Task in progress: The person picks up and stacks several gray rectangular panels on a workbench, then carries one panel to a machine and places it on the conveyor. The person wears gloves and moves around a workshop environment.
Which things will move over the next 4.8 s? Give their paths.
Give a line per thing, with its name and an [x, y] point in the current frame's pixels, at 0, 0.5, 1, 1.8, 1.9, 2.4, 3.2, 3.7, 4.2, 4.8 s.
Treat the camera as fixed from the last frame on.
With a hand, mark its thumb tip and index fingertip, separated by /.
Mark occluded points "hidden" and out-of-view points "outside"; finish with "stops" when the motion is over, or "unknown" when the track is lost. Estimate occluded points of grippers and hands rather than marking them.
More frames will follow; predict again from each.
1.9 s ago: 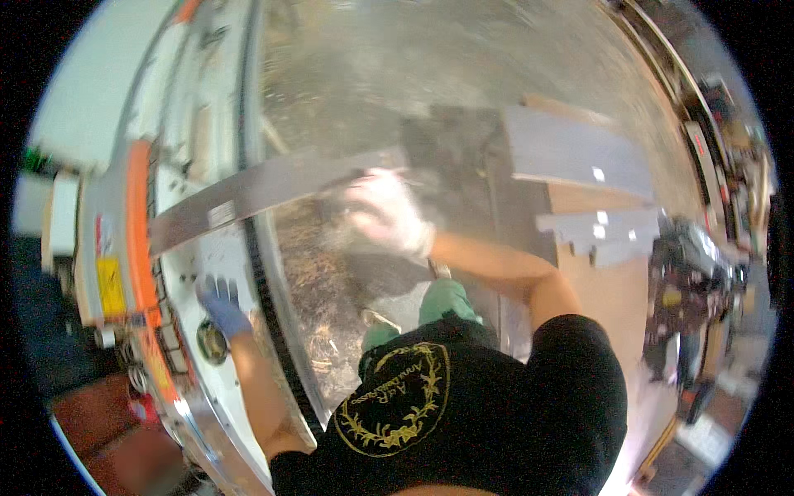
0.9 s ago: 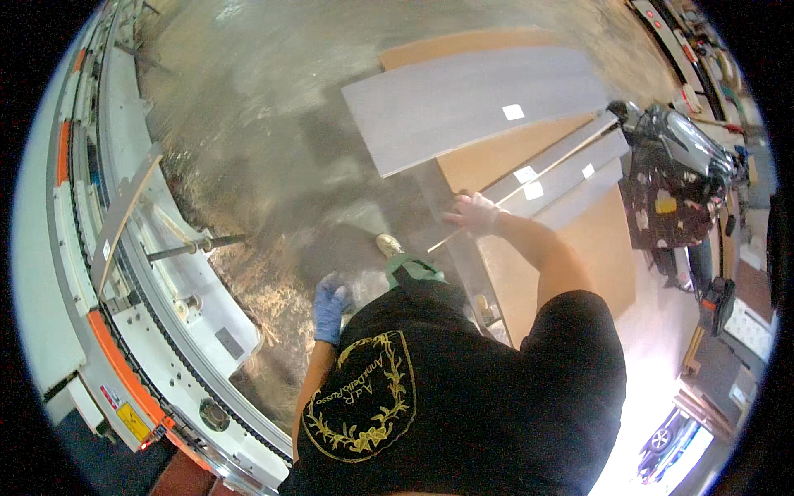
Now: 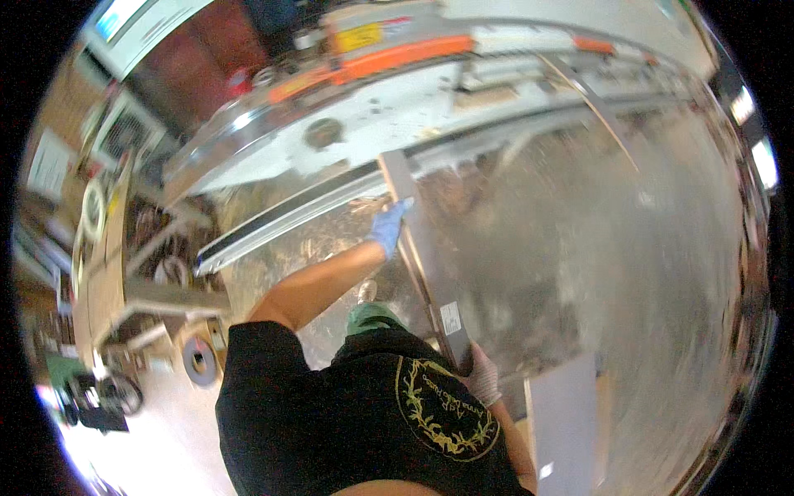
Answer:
pair of long narrow gray panels: [429, 267] [339, 178] [348, 170] [355, 176] [358, 176] [368, 194] [383, 212] [420, 179] [610, 117] [610, 117]
left hand: [398, 199]/[395, 202] [332, 124]/[329, 142] [322, 112]/[335, 119] [323, 123]/[329, 128] [324, 122]/[330, 128] [329, 123]/[333, 127] [342, 122]/[349, 128] [383, 96]/[386, 102] [364, 139]/[371, 136] [395, 341]/[407, 333]
right hand: [454, 371]/[469, 338] [363, 216]/[389, 186] [366, 200]/[381, 177] [339, 153]/[348, 129] [340, 154]/[350, 129] [341, 142]/[351, 144] [357, 137]/[372, 140] [394, 103]/[403, 105] [423, 295]/[437, 285] [458, 488]/[474, 485]

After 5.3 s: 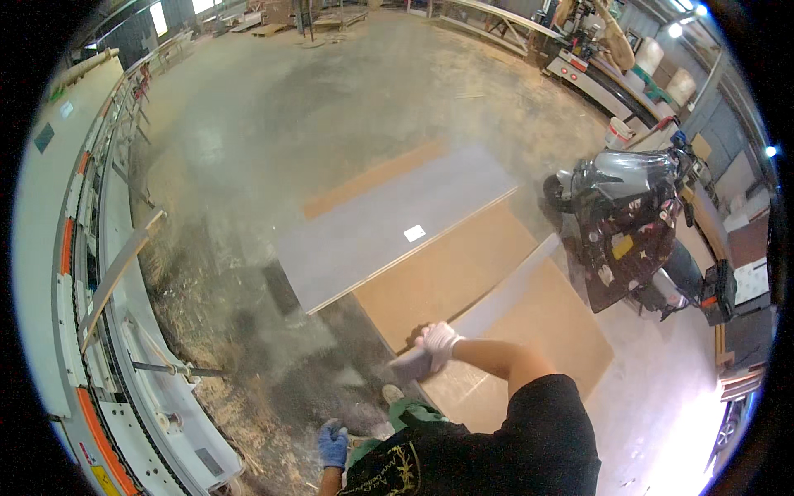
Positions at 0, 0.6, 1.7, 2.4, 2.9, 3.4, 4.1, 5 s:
pair of narrow gray panels, one long and one short: [478, 316] [391, 407] outside [208, 493] [204, 462] [188, 426] [80, 272] [80, 272]
wide gray rectangular panel: [395, 226] [395, 226] [395, 226] [395, 226] [395, 226] [395, 226] [395, 226] [322, 318]
left hand: [344, 430]/[336, 420] [309, 412]/[324, 396] outside outside outside/[171, 494] [141, 466]/[146, 458] [296, 345]/[281, 337] [234, 413]/[241, 406]
right hand: [437, 369]/[425, 343] [344, 424]/[330, 401] outside outside/[175, 494] [153, 477]/[159, 471] [137, 460]/[136, 452] [388, 320]/[397, 320] [440, 296]/[424, 293]

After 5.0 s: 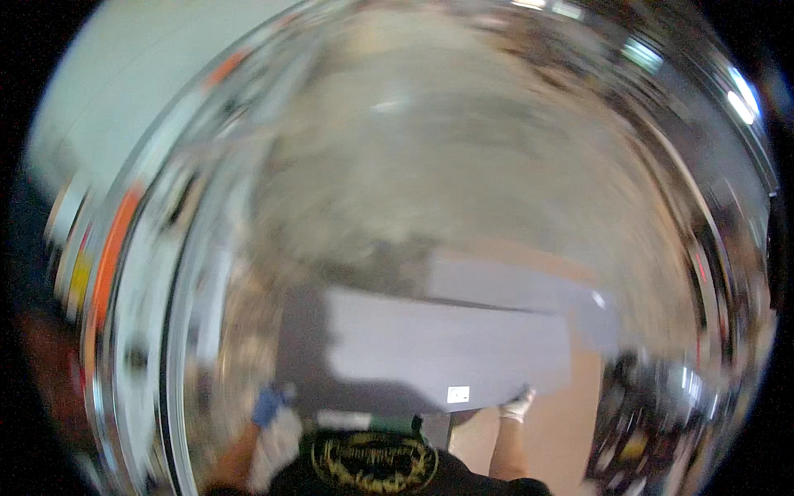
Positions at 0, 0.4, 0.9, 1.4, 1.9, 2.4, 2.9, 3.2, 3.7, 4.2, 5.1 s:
wide gray rectangular panel: [428, 353] [238, 449] [191, 448] [183, 440] [233, 436] [197, 434] [195, 425] [184, 390] [188, 270] stops
wide gray rectangular panel: [527, 291] [527, 291] [527, 291] [527, 291] [527, 291] [527, 291] [527, 291] [527, 291] [501, 306] [470, 368] [233, 441]
left hand: [288, 378]/[298, 376] [161, 468]/[165, 460] [155, 437]/[160, 433] [149, 426]/[155, 422] [140, 417]/[150, 408] [141, 412]/[147, 413] [142, 400]/[151, 403] [128, 399]/[134, 390] [226, 445]/[206, 434] [365, 448]/[357, 434] [169, 466]/[169, 458]
right hand: [528, 391]/[514, 380] [409, 437]/[393, 429] [288, 486]/[282, 482] [277, 482]/[272, 478] [279, 475]/[285, 470] [277, 469]/[269, 471] [268, 463]/[267, 463] [247, 425]/[248, 418] [423, 344]/[417, 343] [391, 430]/[380, 427] outside/[321, 493]

